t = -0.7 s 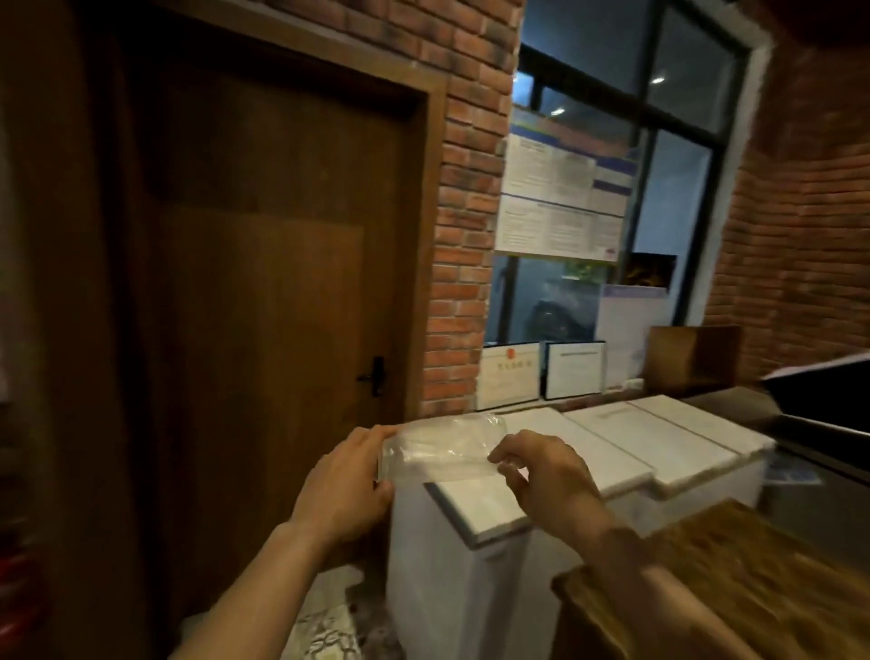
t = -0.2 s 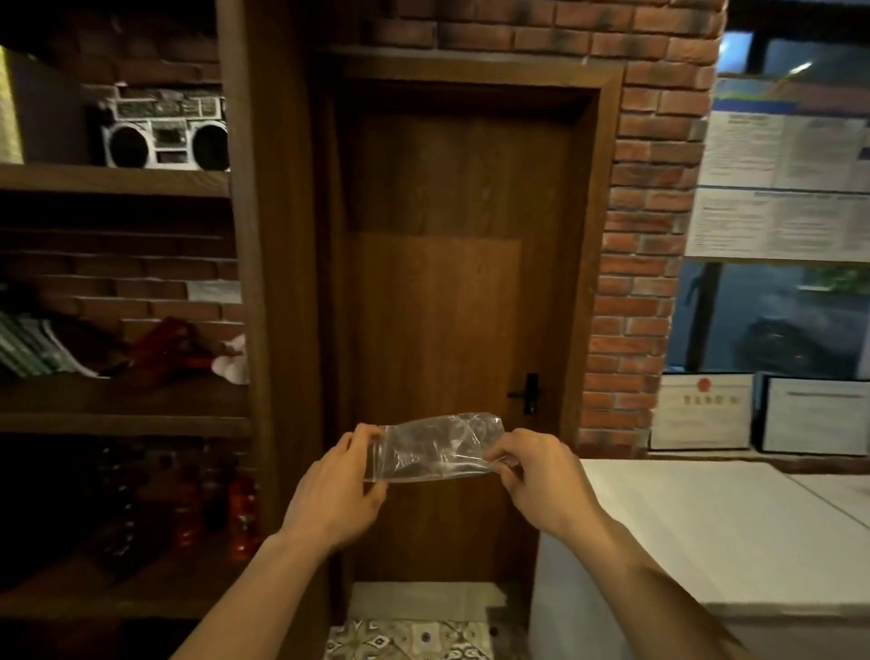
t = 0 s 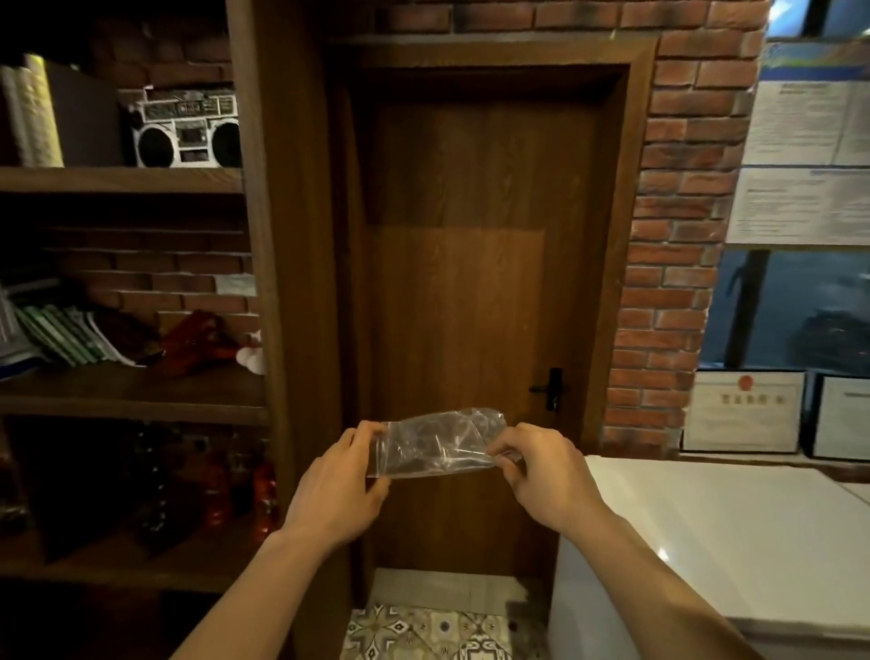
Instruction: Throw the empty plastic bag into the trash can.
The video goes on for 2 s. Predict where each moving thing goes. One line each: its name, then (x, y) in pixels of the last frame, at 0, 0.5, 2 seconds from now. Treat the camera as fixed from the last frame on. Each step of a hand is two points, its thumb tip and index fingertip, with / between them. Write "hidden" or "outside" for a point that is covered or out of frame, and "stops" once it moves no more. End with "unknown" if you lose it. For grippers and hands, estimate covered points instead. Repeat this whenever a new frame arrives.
clear empty plastic bag: (439, 442) (486, 506) outside
left hand: (392, 473)/(389, 424) (443, 541)/(435, 493) outside
right hand: (501, 461)/(486, 450) (545, 521)/(529, 512) outside

